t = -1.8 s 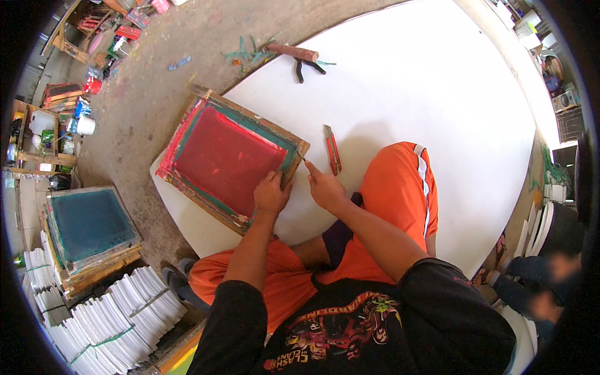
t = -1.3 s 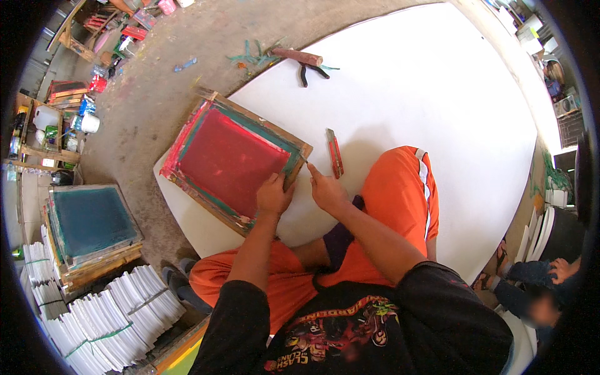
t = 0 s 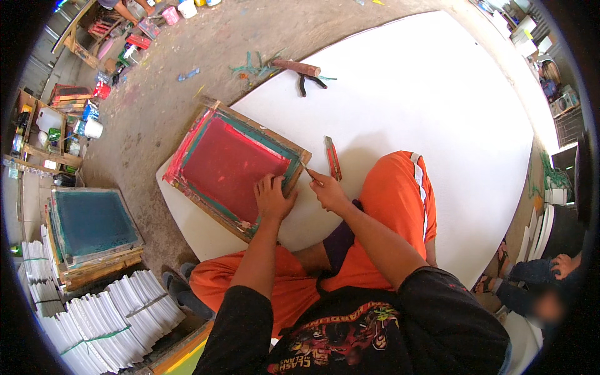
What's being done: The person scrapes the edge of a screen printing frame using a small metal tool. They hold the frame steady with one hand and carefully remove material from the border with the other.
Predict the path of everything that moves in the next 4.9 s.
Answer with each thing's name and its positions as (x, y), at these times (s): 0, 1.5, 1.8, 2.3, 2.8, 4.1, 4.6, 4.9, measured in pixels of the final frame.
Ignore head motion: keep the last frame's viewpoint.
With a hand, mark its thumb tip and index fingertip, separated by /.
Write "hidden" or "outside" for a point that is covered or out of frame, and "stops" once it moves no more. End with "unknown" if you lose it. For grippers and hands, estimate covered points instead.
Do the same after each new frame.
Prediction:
left hand: (297, 190)/(279, 177) (292, 193)/(281, 186) (293, 196)/(283, 189) (296, 196)/(285, 185) (300, 185)/(286, 177) (295, 189)/(286, 180) stops
right hand: (312, 182)/(309, 168) (315, 188)/(310, 174) (313, 186)/(310, 175) (308, 185)/(303, 171) (316, 188)/(310, 173) (312, 191)/(309, 171) (313, 184)/(318, 181) (308, 180)/(316, 183)

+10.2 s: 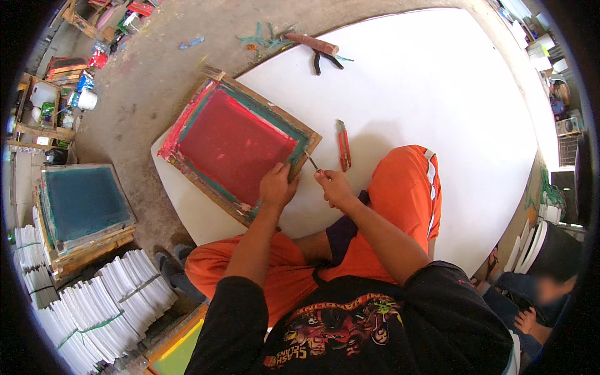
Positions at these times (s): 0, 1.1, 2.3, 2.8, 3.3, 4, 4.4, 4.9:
right hand: (317, 172)/(318, 176) (325, 170)/(323, 161) (320, 165)/(320, 168) (318, 169)/(315, 169) (321, 163)/(310, 165) (321, 170)/(320, 163) (316, 168)/(318, 170) (318, 169)/(322, 168)

